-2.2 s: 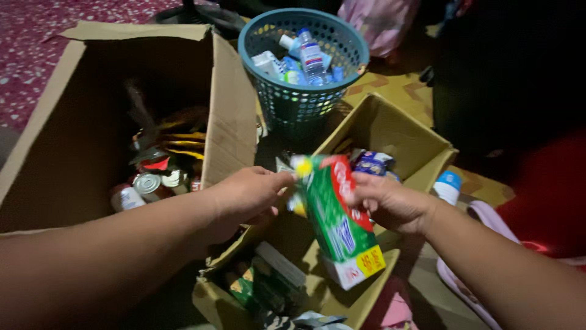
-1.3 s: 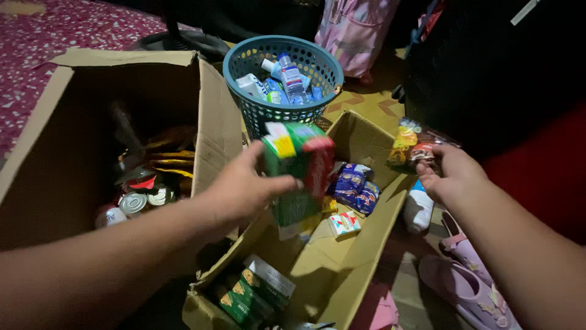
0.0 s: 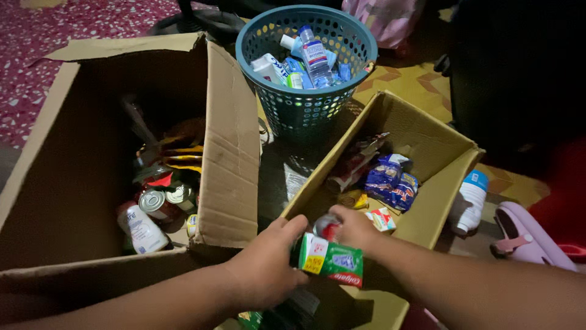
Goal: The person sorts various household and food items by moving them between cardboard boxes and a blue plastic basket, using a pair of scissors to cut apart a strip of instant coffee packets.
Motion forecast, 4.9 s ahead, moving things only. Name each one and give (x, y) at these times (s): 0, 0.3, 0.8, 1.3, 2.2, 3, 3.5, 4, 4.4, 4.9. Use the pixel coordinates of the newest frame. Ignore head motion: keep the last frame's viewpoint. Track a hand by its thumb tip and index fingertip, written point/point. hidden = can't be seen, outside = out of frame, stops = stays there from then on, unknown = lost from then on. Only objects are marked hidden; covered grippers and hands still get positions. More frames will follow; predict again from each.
green and red Colgate toothpaste box: (330, 260) (324, 268) (307, 268) (314, 266) stops
small red Pringles can: (326, 227) (336, 216) (332, 233) (341, 315) (347, 315) stops
small white and red soap box: (380, 219) (380, 219) (380, 219) (380, 219) (342, 253) hidden hidden (346, 86) (324, 88) (324, 88)
narrow yellowish cardboard box: (362, 225) (362, 225) (362, 225) (362, 225) (369, 230) (362, 240) (361, 235) (359, 231) (358, 228) (370, 225)
left hand: (305, 280)/(308, 235) (291, 281)/(307, 239) (300, 292)/(311, 237) (306, 249)/(306, 224) (306, 239)/(305, 211) (310, 247)/(307, 215) (309, 243)/(305, 211) (309, 240)/(305, 208) (310, 242)/(306, 209) (314, 243)/(311, 212)
right hand: (334, 232)/(329, 218) (346, 214)/(340, 203) (336, 238)/(336, 221) (354, 306)/(344, 291) (345, 268)/(355, 264) (358, 135)/(362, 148) (375, 253)/(375, 222) (355, 82)/(367, 87) (369, 144)/(369, 155) (335, 226)/(333, 225)

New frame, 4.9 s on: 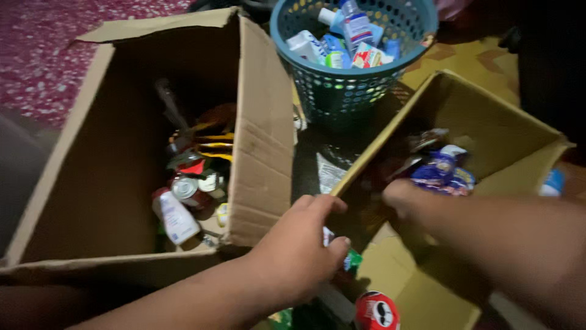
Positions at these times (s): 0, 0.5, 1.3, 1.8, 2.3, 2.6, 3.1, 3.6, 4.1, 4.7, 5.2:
green and red Colgate toothpaste box: (349, 260) (349, 260) (349, 260) (349, 260) (349, 260) (334, 264) (332, 270) (329, 271) (337, 271) (331, 277) (331, 277)
small yellow snack packet: (389, 202) (389, 202) (389, 202) (389, 202) (389, 202) (389, 202) (353, 270) outside (376, 323) stops
pink cloth: outside outside outside outside outside outside outside outside outside (575, 166) (407, 220)
narrow yellowish cardboard box: (407, 225) (404, 218) (400, 229) (400, 225) (390, 230) (390, 230) (390, 230) (390, 230) (390, 230) (377, 240) (415, 232)
left hand: (344, 244)/(340, 207) (347, 247)/(343, 212) (340, 244)/(334, 214) (326, 243)/(333, 227) (319, 263)/(326, 232) (321, 281)/(338, 246) (323, 287)/(335, 250) (322, 285)/(331, 246) (327, 276)/(334, 245) (314, 278)/(324, 244) (330, 281)/(340, 247)
right hand: (360, 218)/(357, 217) (363, 211)/(358, 213) (390, 168)/(392, 166) (372, 190)/(390, 178) (417, 127)/(408, 125) (397, 159)/(392, 164) (365, 289)/(370, 274) (370, 307)/(398, 299) (465, 314)/(482, 320) outside (349, 252)/(360, 236)

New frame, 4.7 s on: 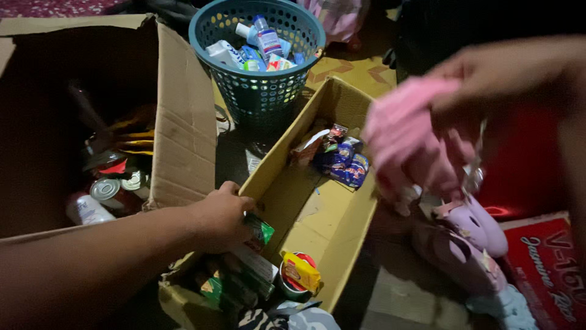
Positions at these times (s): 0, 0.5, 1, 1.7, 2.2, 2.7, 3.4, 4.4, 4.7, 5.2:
pink cloth: (417, 138) (331, 200) (306, 246) (305, 235) (305, 207) (406, 160) (302, 200) (331, 238) (422, 169) (382, 323)
narrow yellowish cardboard box: (298, 204) (324, 193) (306, 198) (315, 194) (318, 190) (298, 213) (299, 213) (308, 205) (298, 218) (302, 207)
left hand: (250, 238)/(258, 214) (262, 239)/(270, 214) (229, 232)/(245, 224) (244, 235)/(256, 222) (241, 230)/(254, 221) (242, 223)/(248, 220) (236, 222)/(233, 221) (237, 215)/(232, 213) (231, 205)/(227, 204) (234, 201)/(226, 201)
right hand: (429, 117)/(420, 119) (287, 233)/(296, 219) (304, 215)/(307, 204) (301, 239)/(292, 237) (296, 246)/(299, 242) (398, 172)/(380, 176) (321, 189)/(316, 179) (333, 237)/(332, 233) (430, 185)/(404, 191) (383, 266)/(386, 237)

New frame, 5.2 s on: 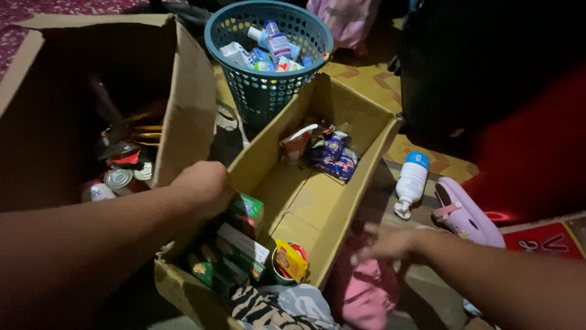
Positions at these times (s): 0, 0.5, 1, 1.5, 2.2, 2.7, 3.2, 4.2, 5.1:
narrow yellowish cardboard box: (288, 202) (293, 175) stops
left hand: (224, 193)/(217, 193) (239, 140)/(222, 151) (216, 150)/(213, 149) (214, 144)/(214, 142) (221, 107)/(221, 122) (198, 58)/(240, 89) (195, 69)/(241, 97) (245, 67)/(260, 84) (244, 88)/(252, 100)
right hand: (364, 260)/(369, 233) (304, 117)/(305, 121) (241, 145)/(242, 134) (307, 166)/(309, 170) (289, 160)/(291, 147) (271, 66)/(270, 66) (264, 100)/(261, 97) (262, 71)/(262, 70) (280, 44)/(279, 48)

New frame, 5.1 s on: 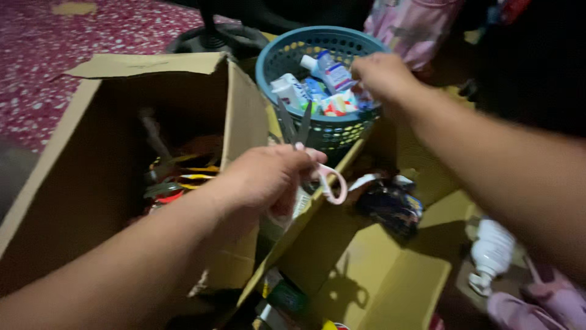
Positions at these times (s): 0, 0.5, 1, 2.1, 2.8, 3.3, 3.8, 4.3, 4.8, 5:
scissors with pale pink handles: (300, 149) (284, 173) (282, 122) outside (561, 313) outside outside outside outside outside
clear alcohol bottle with blue cap: (335, 73) (320, 90) (384, 83) outside outside outside outside outside outside outside
left hand: (313, 153)/(322, 167) (298, 181)/(314, 179) (326, 122)/(320, 125) outside outside outside outside outside outside outside
right hand: (352, 73)/(350, 78) (325, 105)/(337, 96) (361, 94)/(361, 91) outside outside outside outside outside outside outside

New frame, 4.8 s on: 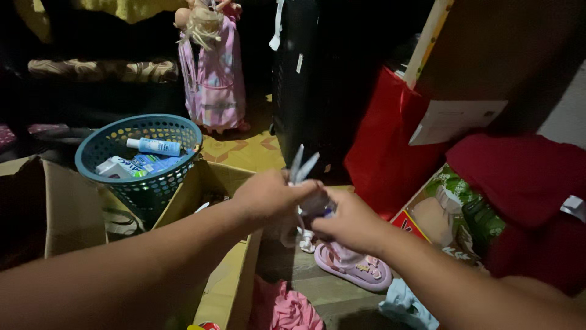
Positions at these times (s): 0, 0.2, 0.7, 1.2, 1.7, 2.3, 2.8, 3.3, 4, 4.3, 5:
scissors with pale pink handles: (295, 185) (293, 174) (285, 176) (279, 215) (296, 211) (277, 221) (281, 223) (261, 193) (287, 208) (287, 202) (279, 209)
clear alcohol bottle with blue cap: (320, 211) (320, 205) (316, 204) (321, 187) (323, 171) (330, 202) (323, 196) (315, 188) (324, 162) (333, 159) (318, 182)
left hand: (320, 185)/(296, 199) (316, 175)/(290, 192) (308, 172)/(285, 192) (278, 191)/(287, 213) (286, 184)/(305, 191) (314, 163)/(301, 181) (330, 165)/(306, 173) (300, 127)/(290, 152) (283, 175)/(296, 184) (278, 162)/(296, 175) (302, 114)/(302, 158)
right hand: (313, 226)/(303, 207) (309, 214)/(301, 195) (303, 215)/(297, 197) (343, 199)/(319, 177) (349, 180)/(323, 165) (321, 208)/(314, 192) (311, 204)/(307, 190) (311, 194)/(305, 189) (350, 170)/(323, 149) (348, 178)/(333, 150) (312, 190)/(307, 174)

